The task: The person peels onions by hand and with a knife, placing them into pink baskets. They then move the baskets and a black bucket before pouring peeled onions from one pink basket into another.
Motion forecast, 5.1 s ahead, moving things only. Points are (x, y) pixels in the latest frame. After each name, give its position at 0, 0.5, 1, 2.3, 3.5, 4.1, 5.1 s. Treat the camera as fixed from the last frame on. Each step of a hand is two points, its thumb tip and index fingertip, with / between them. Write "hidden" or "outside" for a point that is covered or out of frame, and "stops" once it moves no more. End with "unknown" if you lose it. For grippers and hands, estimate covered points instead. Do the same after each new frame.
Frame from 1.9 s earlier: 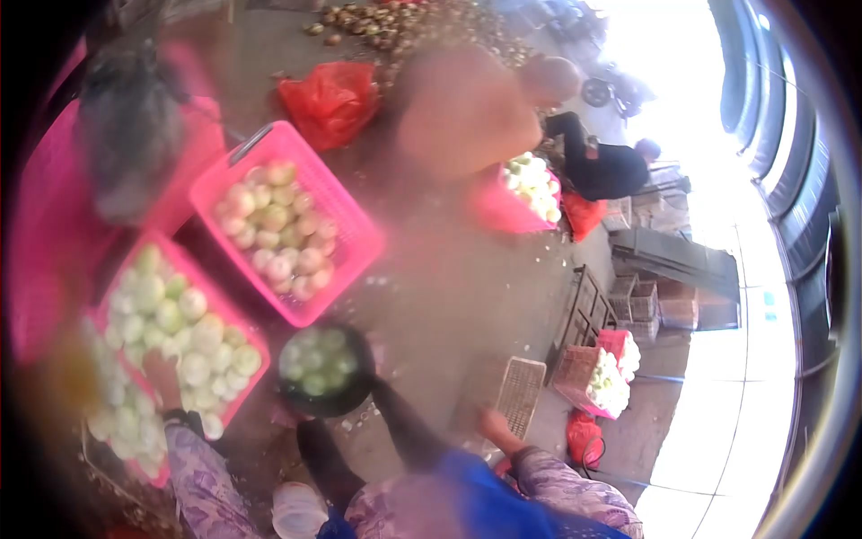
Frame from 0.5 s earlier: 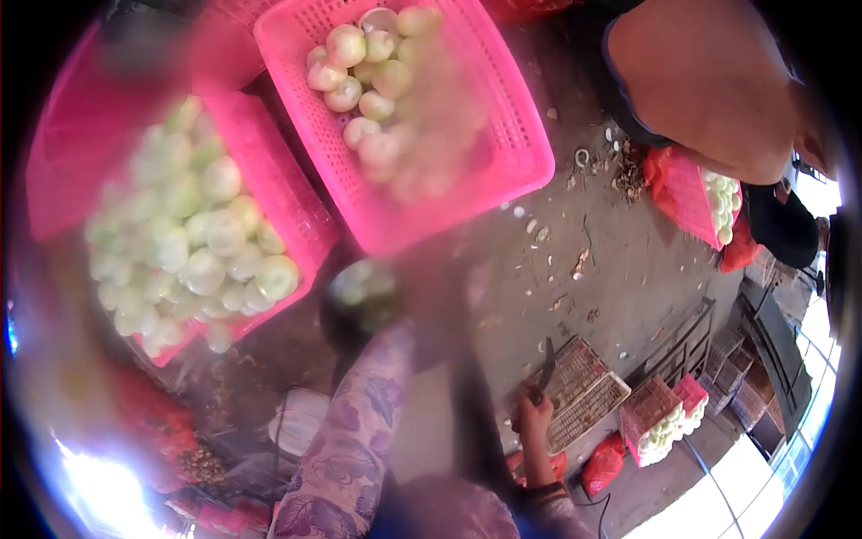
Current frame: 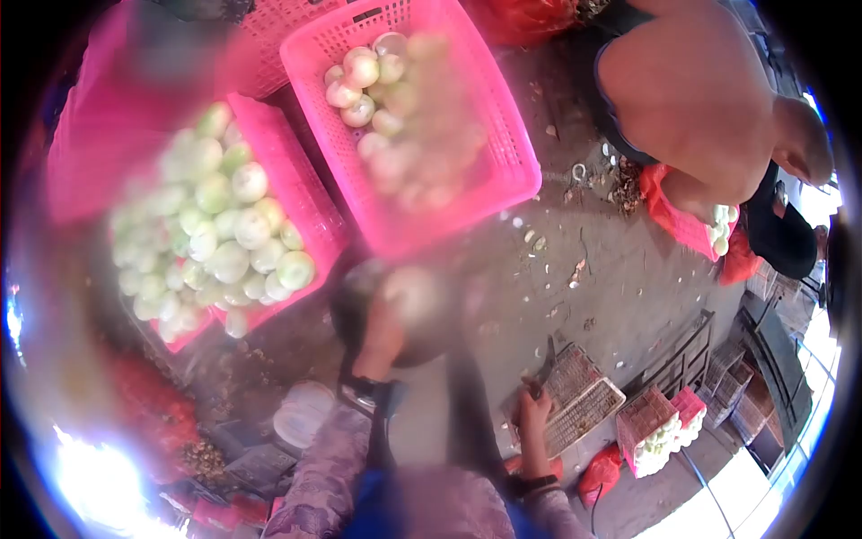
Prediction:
curved knife: (545, 368) (539, 370) (542, 365) (540, 359) (541, 346) (521, 319) (575, 328)
left hand: (406, 292)/(398, 264) (420, 313)/(416, 303) (398, 306)/(392, 276) (411, 278)/(401, 257) (377, 270)/(369, 246) (376, 102)/(385, 75) (405, 178)/(398, 117)
right hand: (523, 386)/(526, 377) (517, 386)/(521, 376) (520, 386)/(525, 377) (518, 375)/(523, 368) (513, 369)/(518, 358) (489, 324)/(496, 315) (542, 337)/(539, 339)

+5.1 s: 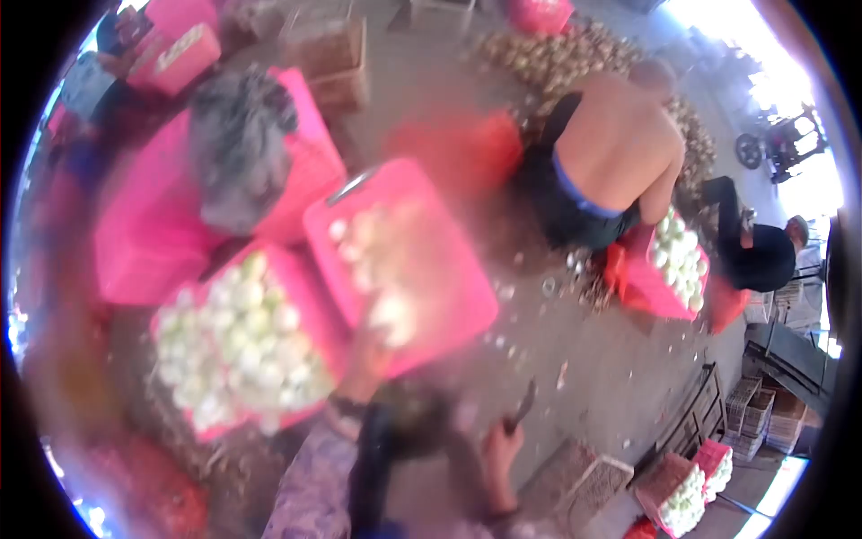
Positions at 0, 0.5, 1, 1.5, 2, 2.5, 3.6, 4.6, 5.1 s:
curved knife: (523, 407) (562, 423) (607, 439) (657, 454) (662, 462) (666, 469) (515, 455) (494, 451) (497, 452)
peeled onion: (392, 319) (500, 467) (590, 534) outside outside (440, 458) hidden hidden hidden
left hand: (388, 324)/(384, 287) (494, 523)/(526, 394) outside/(629, 432) outside/(706, 484) outside (430, 470)/(432, 425) (381, 421)/(376, 411) (425, 406)/(424, 399) (428, 409)/(430, 404)
right hand: (498, 416)/(496, 418) (543, 532)/(565, 512) (629, 529)/(659, 516) (637, 479)/(650, 461) (625, 498)/(620, 483) (636, 481)/(638, 470) (489, 466)/(492, 460) (473, 462)/(474, 458) (472, 463)/(474, 459)

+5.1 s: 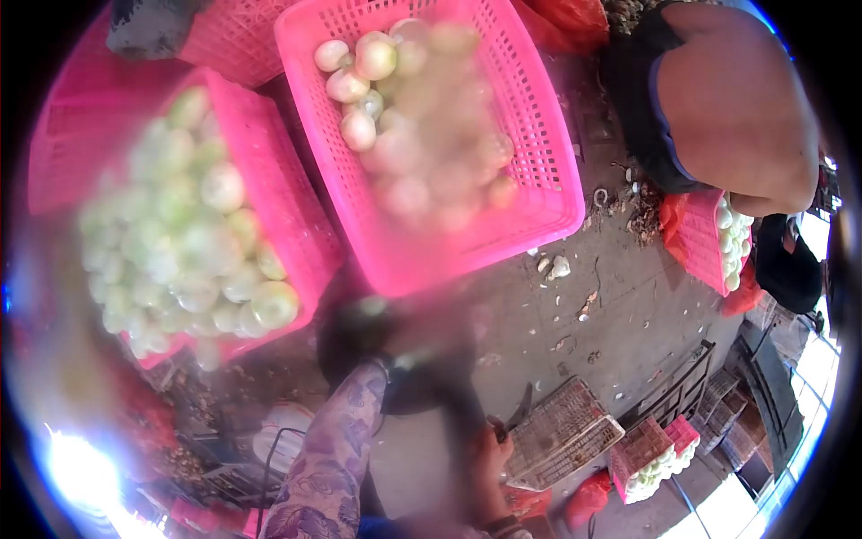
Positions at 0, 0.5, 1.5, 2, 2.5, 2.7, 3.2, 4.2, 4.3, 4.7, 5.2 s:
curved knife: (519, 412) (508, 412) (506, 413) (501, 408) (501, 413) (501, 410) (498, 409) (499, 407) (499, 410) (500, 412) (493, 405)
left hand: (429, 329)/(430, 321) (351, 343)/(379, 324) (421, 317)/(413, 303) (368, 333)/(376, 306) (388, 292)/(379, 277) (390, 314)/(386, 297) (395, 324)/(392, 311) (400, 323)/(383, 301) (407, 323)/(393, 302) (409, 339)/(405, 326) (376, 330)/(387, 316)
right hand: (484, 423)/(486, 417) (482, 421)/(481, 422) (478, 427)/(477, 423) (474, 422)/(475, 416) (475, 424)/(476, 420) (474, 421)/(474, 418) (476, 419)/(473, 419) (474, 419)/(474, 414) (474, 421)/(473, 418) (475, 423)/(474, 420) (470, 418)/(466, 419)

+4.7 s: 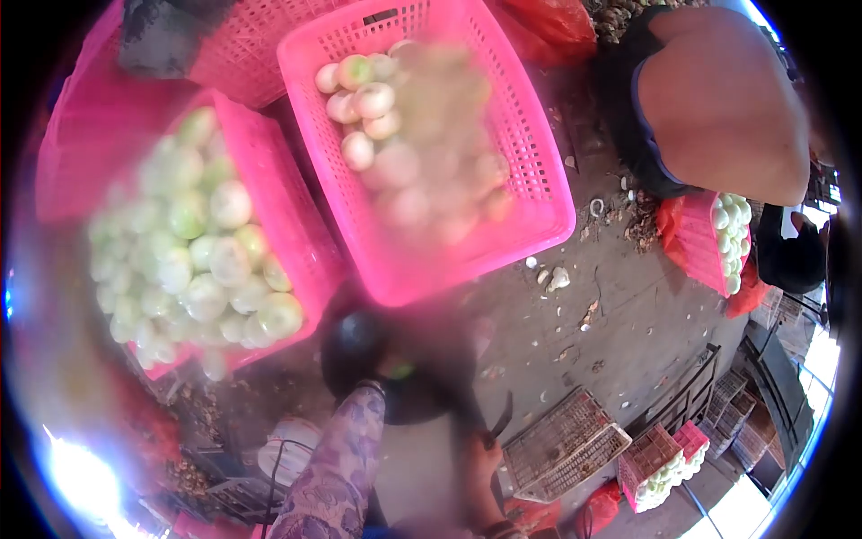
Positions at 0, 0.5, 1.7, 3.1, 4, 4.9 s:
curved knife: (502, 420) (496, 414) (508, 412) (625, 447) (614, 440) (457, 338)
left hand: (412, 352)/(408, 340) (377, 337)/(388, 325) (412, 347)/(416, 340) outside outside (362, 412)/(354, 410)
right hand: (478, 432)/(477, 429) (473, 428)/(469, 429) (484, 427)/(481, 423) (595, 477)/(594, 466) (583, 468)/(583, 456) (461, 357)/(462, 335)

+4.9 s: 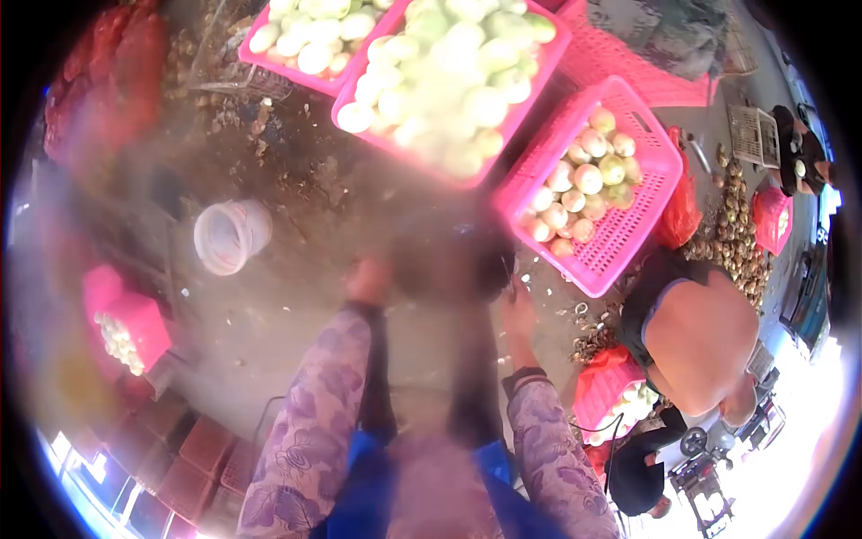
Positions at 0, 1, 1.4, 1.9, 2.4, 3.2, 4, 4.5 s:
curved knife: (513, 279) hidden hidden hidden (209, 245) hidden hidden hidden
black bucket: (450, 249) (370, 252) (324, 255) (301, 262) (340, 247) (300, 257) stops
half-full pink onion basket: (589, 185) (589, 185) (589, 185) (589, 185) (589, 185) (589, 185) (577, 210) (562, 225)
left hand: (387, 259)/(377, 252) (318, 270)/(313, 255) (277, 284)/(272, 267) (270, 293)/(262, 283) (272, 288)/(275, 281) (297, 270)/(285, 264) (491, 229)/(492, 216) (510, 290)/(503, 274)
right hand: (506, 290)/(515, 280) (419, 258)/(429, 244) (357, 249)/(361, 227) (263, 248)/(268, 232) (206, 260)/(210, 241) (613, 271)/(635, 273) (586, 286)/(590, 292) (579, 292)/(582, 296)

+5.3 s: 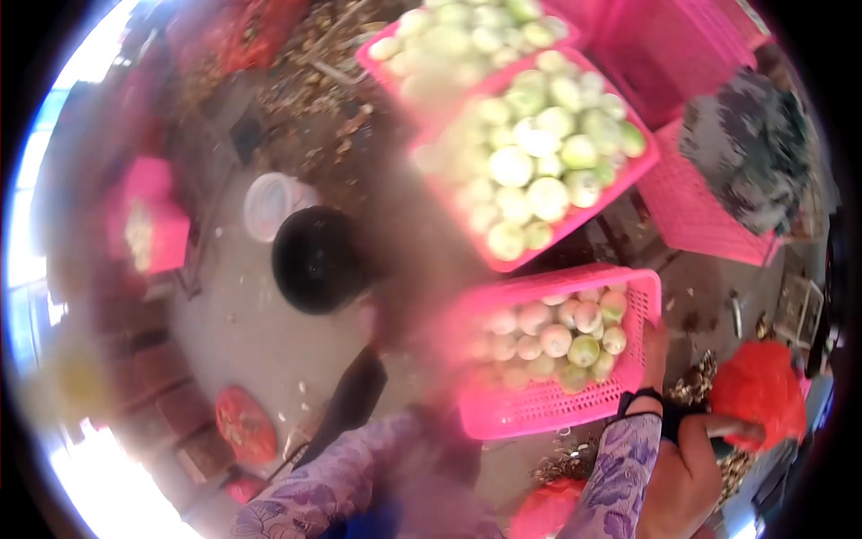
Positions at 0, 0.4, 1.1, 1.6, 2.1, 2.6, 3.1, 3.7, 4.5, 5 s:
half-full pink onion basket: (550, 350) (497, 374) (295, 293) (279, 275) (279, 269) (279, 269) (279, 269) (279, 269) (279, 269) hidden
full pink onion basket: (536, 158) (536, 158) (536, 158) (536, 158) (536, 158) (536, 158) (544, 152) (545, 186) (620, 274) (597, 253)
left hand: (472, 371)/(472, 368) (399, 385)/(404, 381) (187, 252)/(194, 259) (184, 247)/(180, 237) (370, 226)/(371, 188) (430, 108)/(420, 109) (459, 133)/(456, 120) (459, 146)/(446, 146) (548, 263)/(540, 251) (525, 262)/(527, 242)
right hand: (646, 316)/(656, 309) (609, 366)/(614, 358) (351, 308)/(369, 302) (325, 283)/(351, 278) (548, 327)/(559, 320) (621, 263)/(625, 266) (615, 187)/(619, 197) (611, 228)/(611, 232) (686, 329)/(683, 330) (597, 364)/(592, 367)

